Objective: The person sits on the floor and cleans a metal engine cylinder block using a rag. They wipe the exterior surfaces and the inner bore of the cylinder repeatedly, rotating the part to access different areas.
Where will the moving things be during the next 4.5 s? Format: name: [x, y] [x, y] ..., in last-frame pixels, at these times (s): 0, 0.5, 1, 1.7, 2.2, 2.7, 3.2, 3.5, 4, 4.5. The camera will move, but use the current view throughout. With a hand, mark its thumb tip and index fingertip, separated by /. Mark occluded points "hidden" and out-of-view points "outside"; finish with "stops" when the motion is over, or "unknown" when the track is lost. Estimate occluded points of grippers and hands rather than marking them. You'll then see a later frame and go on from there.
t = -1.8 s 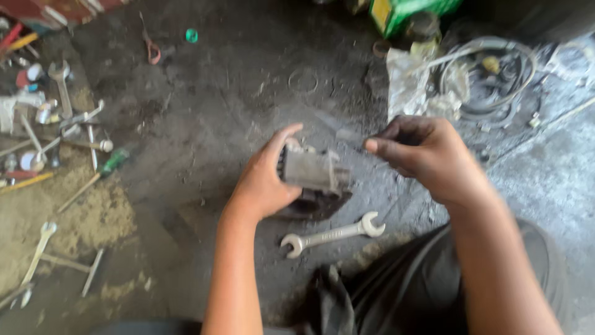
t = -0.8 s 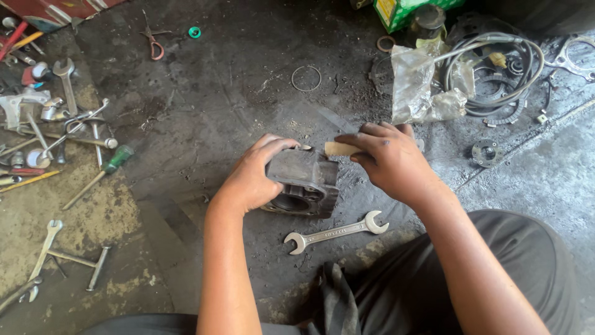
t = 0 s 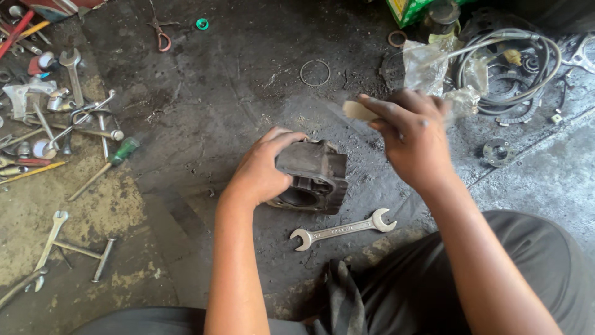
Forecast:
flat steel saw blade: [363, 111] [345, 133] [369, 104] [377, 155] [372, 153] [373, 117] [347, 163] [340, 163] [355, 115] [361, 131]
left hand: [281, 177]/[303, 137] [281, 177]/[303, 139] [283, 177]/[304, 139] [283, 173]/[299, 133] [282, 172]/[298, 130] [283, 169]/[298, 129] [279, 174]/[303, 132] [281, 172]/[303, 133] [285, 173]/[303, 134] [309, 163]/[288, 117]
right hand: [370, 124]/[361, 100] [370, 139]/[358, 126] [390, 126]/[373, 97] [366, 161]/[366, 156] [361, 158]/[360, 158] [374, 139]/[374, 124] [362, 175]/[358, 163] [354, 176]/[347, 161] [368, 129]/[365, 140] [410, 114]/[405, 104]

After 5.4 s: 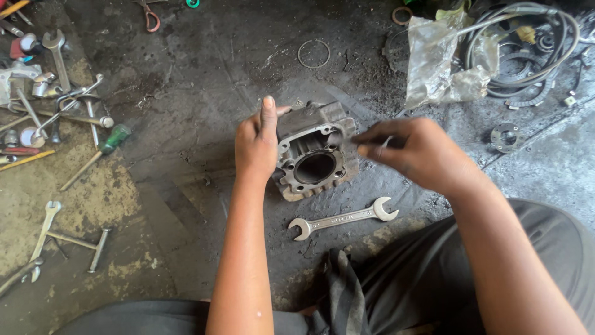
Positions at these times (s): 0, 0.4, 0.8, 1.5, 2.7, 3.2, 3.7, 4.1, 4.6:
metal engine cylinder block: [314, 151] [308, 149] [302, 143] [294, 143] [285, 134] [293, 139] [291, 136] [290, 139] [285, 133]
flat steel saw blade: [372, 142] [340, 199] [344, 200] [341, 197] hidden [372, 185] stops
dark striped rag: [344, 290] [344, 290] [344, 290] [344, 290] [342, 175] [375, 164] [389, 158] [376, 174] [328, 182]
left hand: [269, 98]/[287, 115] [254, 97]/[283, 108] [239, 91]/[273, 107] [215, 94]/[261, 106] [210, 101]/[253, 107] [213, 101]/[252, 108] [209, 100]/[250, 107] [212, 102]/[250, 108] [221, 99]/[253, 107]
right hand: [361, 149]/[360, 139] [342, 203]/[343, 191] [354, 205]/[345, 197] [359, 198]/[340, 190] [365, 120]/[343, 144] [374, 119]/[390, 111] [377, 174]/[355, 153] [385, 166]/[375, 155] [327, 155]/[323, 145]

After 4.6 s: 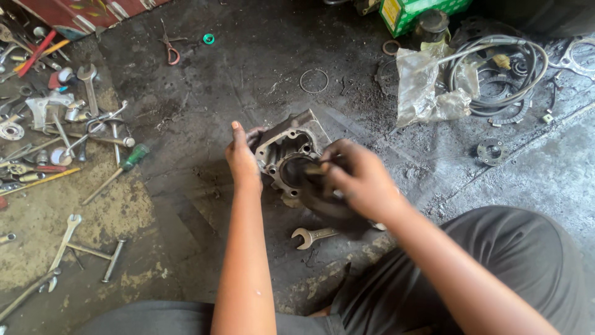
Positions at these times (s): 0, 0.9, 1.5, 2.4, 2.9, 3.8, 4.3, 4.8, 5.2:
metal engine cylinder block: [290, 154] [316, 146] [312, 157] [311, 152] [314, 158] [322, 161] [320, 159] [318, 151] [311, 150]
dark striped rag: [327, 195] [305, 196] [289, 210] [293, 171] [296, 185] [312, 192] [306, 189] [307, 197] [348, 169]
left hand: [233, 124]/[261, 131] [263, 121]/[279, 129] [253, 122]/[269, 125] [243, 123]/[263, 126] [254, 121]/[272, 125] [269, 123]/[285, 129] [265, 123]/[282, 128] [260, 122]/[281, 125] [260, 122]/[280, 128]
right hand: [326, 171]/[322, 163] [298, 193]/[294, 186] [312, 218]/[311, 226] [295, 205]/[291, 197] [310, 221]/[301, 206] [292, 220]/[284, 207] [290, 214]/[290, 198] [316, 182]/[323, 178] [391, 145]/[391, 136]

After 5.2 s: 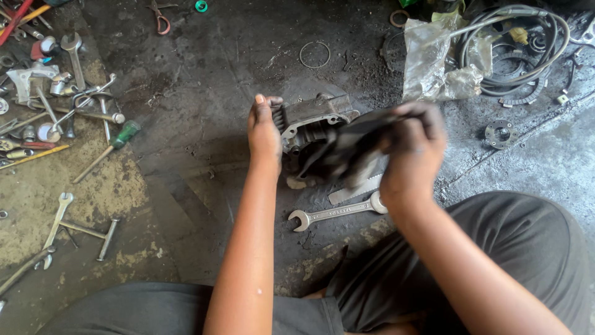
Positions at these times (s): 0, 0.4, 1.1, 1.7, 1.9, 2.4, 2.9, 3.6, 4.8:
metal engine cylinder block: [311, 128] [318, 141] [304, 130] [304, 121] [304, 117] [309, 127] [306, 124] [309, 121] [312, 139]
dark striped rag: [351, 149] [427, 87] [350, 132] [338, 136] [328, 145] [333, 145] [341, 132] [346, 135] [355, 140]
left hand: [258, 97]/[279, 104] [251, 100]/[272, 107] [260, 98]/[279, 105] [270, 99]/[280, 106] [262, 97]/[272, 101] [269, 110]/[266, 111] [281, 118]/[280, 118] [281, 124]/[280, 119] [278, 123]/[279, 117]
right hand: [399, 123]/[400, 113] [446, 95]/[423, 98] [332, 168]/[321, 166] [314, 178]/[305, 177] [303, 188]/[295, 185] [346, 150]/[330, 137] [327, 178]/[311, 160] [319, 169]/[315, 145] [370, 129]/[370, 130]

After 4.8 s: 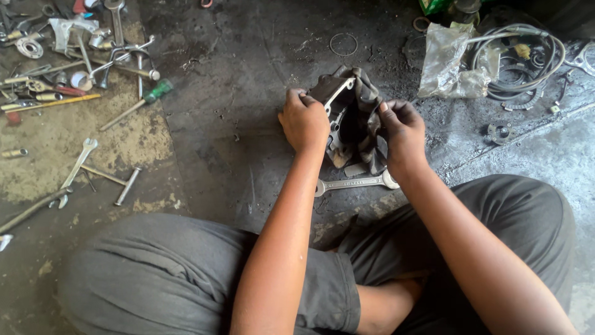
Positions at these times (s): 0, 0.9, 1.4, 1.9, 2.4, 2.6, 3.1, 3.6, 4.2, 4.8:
metal engine cylinder block: [335, 107] [332, 96] [331, 91] [330, 95] [340, 97] stops
dark striped rag: [368, 116] [360, 97] [357, 98] [354, 116] [400, 108] [409, 110] [396, 127] [397, 126] [406, 112] [400, 126]
small metal dowel sleeve: hidden hidden hidden hidden hidden hidden [416, 82] [414, 77] [394, 78] [395, 84]
left hand: [305, 95]/[304, 92] [303, 95]/[303, 92] [301, 94]/[302, 92] [301, 92]/[300, 89] [365, 73]/[371, 65] [404, 92]/[407, 78] [414, 99]/[418, 72] [417, 92]/[420, 75] [396, 87]/[402, 67] [398, 98]/[399, 88]
right hand: [381, 108]/[382, 109] [337, 124]/[343, 121] [334, 133]/[337, 117] [353, 124]/[357, 117] [425, 94]/[424, 69] [427, 92]/[425, 69] [423, 90]/[418, 81] [417, 97]/[410, 80] [420, 92]/[423, 64] [408, 91]/[402, 80]

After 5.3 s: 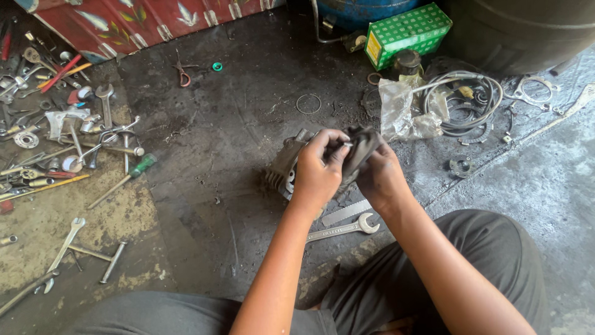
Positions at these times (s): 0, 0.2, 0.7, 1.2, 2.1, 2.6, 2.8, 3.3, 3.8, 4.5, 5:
dark striped rag: [359, 154] [357, 172] [350, 169] [360, 155] [379, 153] [358, 158] [355, 154] [405, 152] [418, 145] [348, 192] [354, 172]
left hand: [347, 148]/[346, 140] [343, 143]/[343, 136] [341, 143]/[336, 135] [337, 141]/[340, 130] [231, 115]/[231, 100] [256, 117]/[254, 102] [286, 125]/[276, 106] [401, 176]/[392, 176] [407, 179]/[412, 179] [338, 136]/[337, 132] [348, 146]/[352, 138]
right hand: [361, 146]/[360, 131] [362, 143]/[360, 133] [350, 148]/[344, 139] [368, 139]/[365, 126] [407, 119]/[399, 120] [387, 122]/[377, 120] [374, 125]/[372, 124] [424, 117]/[417, 122] [442, 115]/[434, 112] [351, 155]/[346, 152] [368, 139]/[366, 140]

